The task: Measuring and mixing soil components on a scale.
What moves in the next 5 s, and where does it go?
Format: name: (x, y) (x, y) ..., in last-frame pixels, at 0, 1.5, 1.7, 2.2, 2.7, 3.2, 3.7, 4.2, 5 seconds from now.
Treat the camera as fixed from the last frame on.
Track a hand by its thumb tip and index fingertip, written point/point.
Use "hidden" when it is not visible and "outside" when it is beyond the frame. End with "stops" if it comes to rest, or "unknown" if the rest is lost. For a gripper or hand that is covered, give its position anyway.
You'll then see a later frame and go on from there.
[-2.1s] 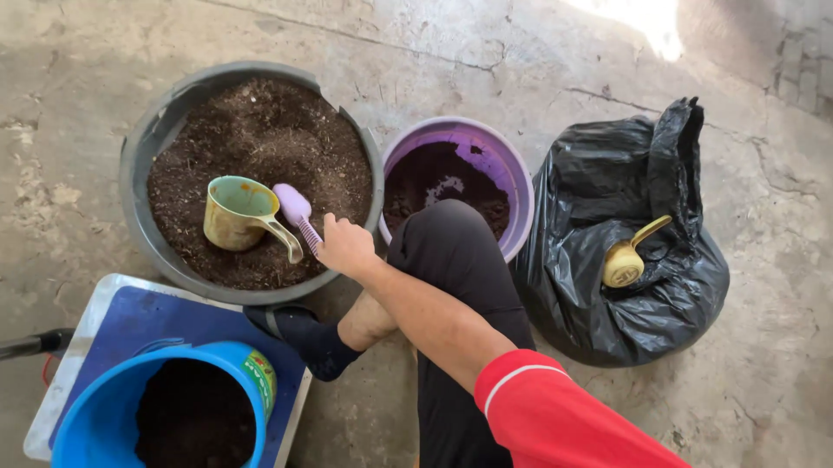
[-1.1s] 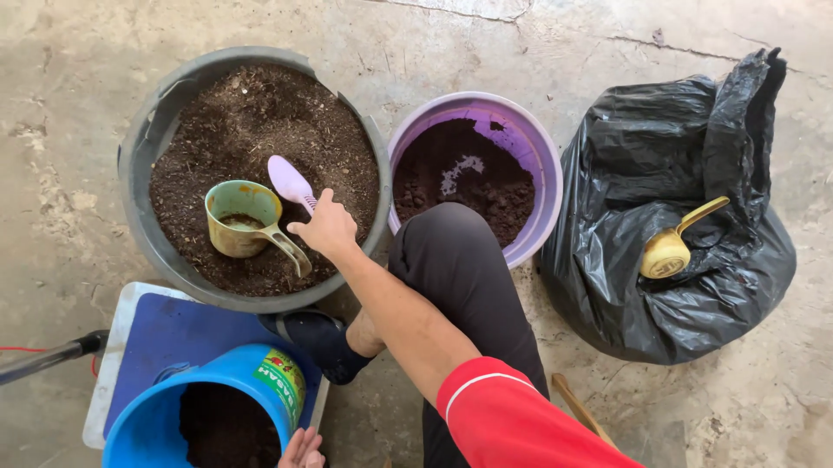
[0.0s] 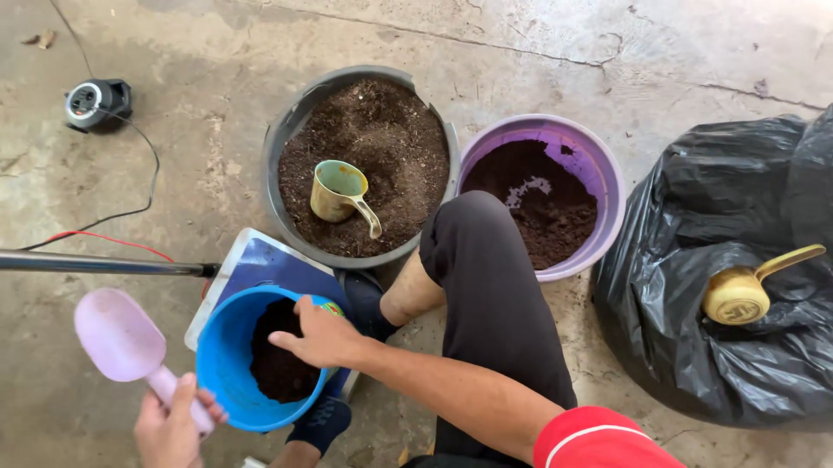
lavender plastic scoop: (141, 358) (265, 350) (233, 355) (261, 356) (273, 361) (280, 346) (281, 342) (279, 336) (271, 359)
blue plastic bucket: (265, 358) (299, 378) (290, 374) (297, 376) (311, 383) (303, 377) (298, 378) (301, 376) (312, 373)
left hand: (187, 380)/(188, 383) (258, 358)/(254, 368) (231, 372)/(225, 385) (250, 371)/(246, 379) (268, 377)/(263, 383) (279, 366)/(274, 371) (282, 350)/(278, 352) (278, 346)/(273, 357) (267, 375)/(260, 377)
right hand: (278, 334)/(304, 317) (324, 318)/(281, 289) (300, 313)/(301, 274) (316, 312)/(285, 283) (323, 322)/(300, 298) (331, 332)/(305, 297) (329, 333)/(315, 293) (307, 361)/(314, 301) (312, 320)/(304, 299)

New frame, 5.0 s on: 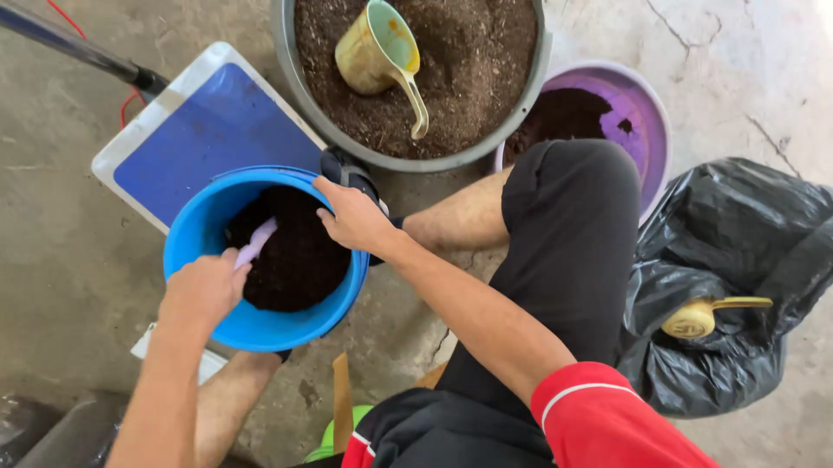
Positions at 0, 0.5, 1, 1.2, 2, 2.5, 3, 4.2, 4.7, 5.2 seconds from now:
lavender plastic scoop: (254, 244) (251, 232) (273, 223) (213, 255) (273, 214) (256, 219) (214, 223) (262, 233) (262, 227) (256, 225)
blue plastic bucket: (265, 259) (254, 253) (257, 252) (255, 258) (256, 254) (245, 260) (254, 254) (255, 259) (258, 263) (252, 265)
left hand: (245, 263)/(232, 261) (247, 257)/(237, 254) (266, 249)/(256, 254) (194, 280)/(187, 270) (271, 224)/(259, 233) (246, 240)/(235, 247) (203, 245)/(200, 244) (268, 236)/(259, 241) (254, 239)/(246, 242) (246, 246)/(238, 253)
right hand: (320, 215)/(315, 186) (334, 217)/(301, 170) (341, 227)/(331, 189) (309, 203)/(297, 172) (341, 239)/(352, 196) (320, 236)/(327, 203) (311, 251)/(342, 196) (329, 241)/(333, 199) (317, 263)/(347, 213) (323, 247)/(352, 204)

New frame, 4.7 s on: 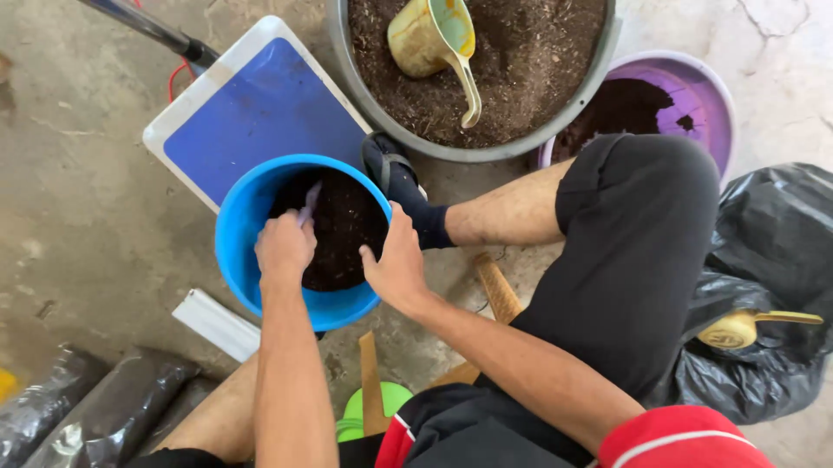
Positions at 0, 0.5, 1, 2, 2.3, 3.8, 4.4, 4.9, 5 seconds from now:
lavender plastic scoop: (308, 205) (301, 202) (267, 208) (271, 224) (293, 205) (309, 197) (287, 206) (286, 202) (273, 215)
blue plastic bucket: (306, 242) (302, 244) (300, 232) (309, 228) (305, 230) (304, 231) (307, 230) stops
left hand: (301, 217)/(292, 219) (292, 223)/(283, 228) (266, 233)/(254, 231) (261, 239)/(251, 240) (290, 225)/(281, 228) (311, 220)/(300, 218) (283, 232)/(273, 231) (283, 223)/(275, 227) (267, 237)/(256, 238)
right hand: (361, 245)/(394, 197) (369, 230)/(401, 189) (367, 202)/(388, 162) (365, 194)/(362, 165) (380, 203)/(383, 189) (380, 226)/(389, 186) (370, 176)/(373, 165) (375, 191)/(362, 164) (366, 183)/(352, 158)

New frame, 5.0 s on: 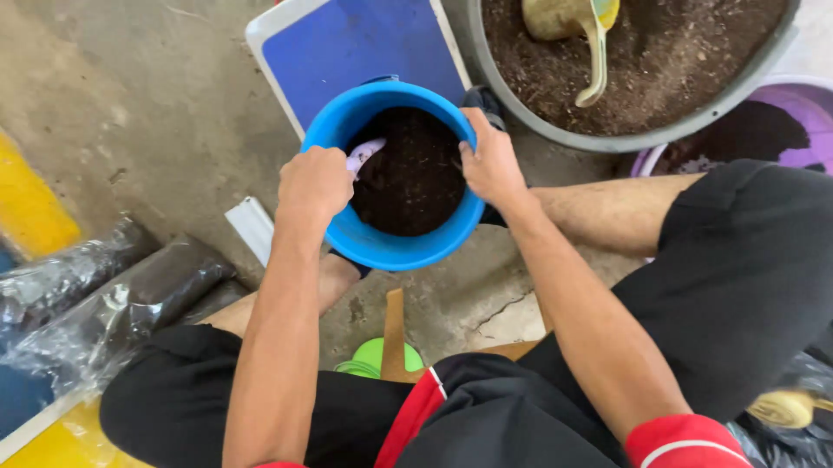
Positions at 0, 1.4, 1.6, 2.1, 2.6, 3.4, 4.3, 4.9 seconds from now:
lavender plastic scoop: (361, 156) (384, 139) (355, 177) (363, 172) (373, 159) (359, 187) (385, 148) (397, 145)
left hand: (349, 177)/(338, 174) (373, 157)/(372, 161) (342, 195)/(332, 195) (354, 195)/(344, 190) (364, 185)/(358, 182) (343, 198)/(336, 195) (375, 169)/(370, 171) (389, 164)/(384, 159)
right hand: (464, 150)/(459, 120) (472, 183)/(481, 160) (458, 161)/(462, 142) (466, 161)/(473, 137) (461, 165)/(464, 140) (456, 160)/(465, 133) (454, 192)/(472, 165) (459, 191)/(476, 164)

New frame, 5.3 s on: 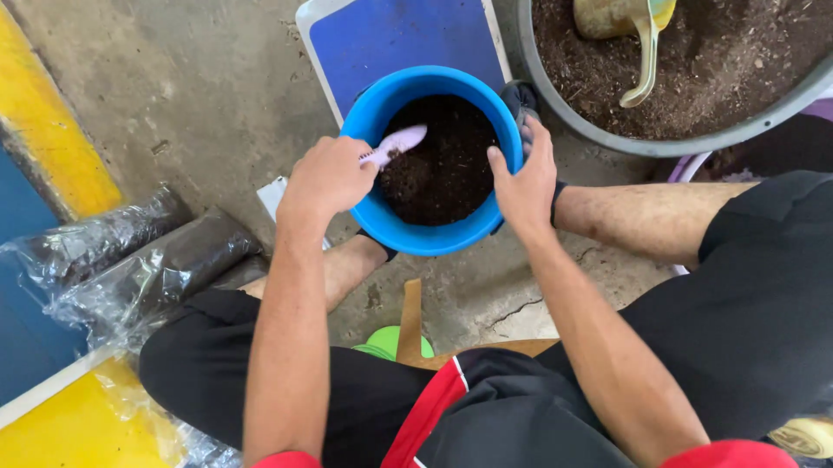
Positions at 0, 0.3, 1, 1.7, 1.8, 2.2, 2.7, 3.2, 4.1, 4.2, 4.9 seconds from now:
lavender plastic scoop: (392, 146) (430, 116) (435, 134) (418, 150) (409, 151) (438, 124) (429, 125) (383, 125) (448, 121) (430, 139) (433, 141)
left hand: (374, 174)/(376, 171) (415, 142)/(412, 143) (426, 149)/(422, 135) (407, 150)/(398, 152) (394, 160)/(384, 160) (432, 133)/(426, 133) (418, 131)/(412, 136) (357, 137)/(353, 131) (439, 133)/(430, 136) (422, 147)/(411, 150) (426, 140)/(417, 140)
right hand: (486, 158)/(512, 124) (510, 159)/(523, 134) (509, 177)/(523, 137) (509, 155)/(519, 110) (503, 145)/(509, 98) (501, 162)/(516, 138) (479, 175)/(515, 146) (490, 168)/(524, 144) (513, 154)/(521, 120) (507, 141)/(508, 112) (510, 152)/(510, 115)

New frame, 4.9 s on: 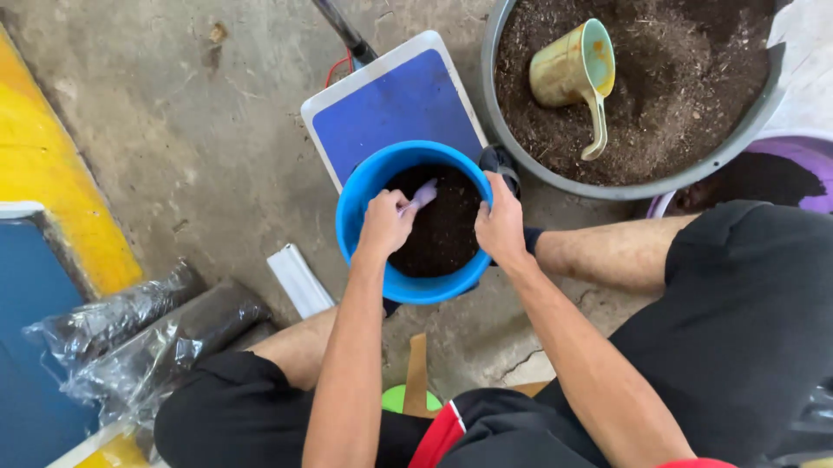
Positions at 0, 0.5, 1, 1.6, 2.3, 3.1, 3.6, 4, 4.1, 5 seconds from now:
lavender plastic scoop: (420, 198) (432, 190) (382, 227) (398, 222) (406, 226) (389, 225) (419, 190) (396, 185) (428, 186) (409, 213)
left hand: (414, 197)/(406, 198) (425, 194)/(415, 194) (361, 242)/(355, 236) (385, 230)/(379, 226) (393, 233)/(386, 229) (371, 230)/(366, 227) (409, 199)/(403, 200) (385, 193)/(378, 194) (422, 188)/(414, 191) (395, 219)/(389, 213)
right hand: (486, 201)/(482, 171) (478, 231)/(494, 210) (470, 208)/(495, 178) (474, 192)/(469, 152) (476, 189)/(479, 155) (468, 184)/(461, 143) (487, 196)/(486, 159) (459, 232)/(494, 197) (464, 242)/(501, 206) (485, 214)/(498, 168)

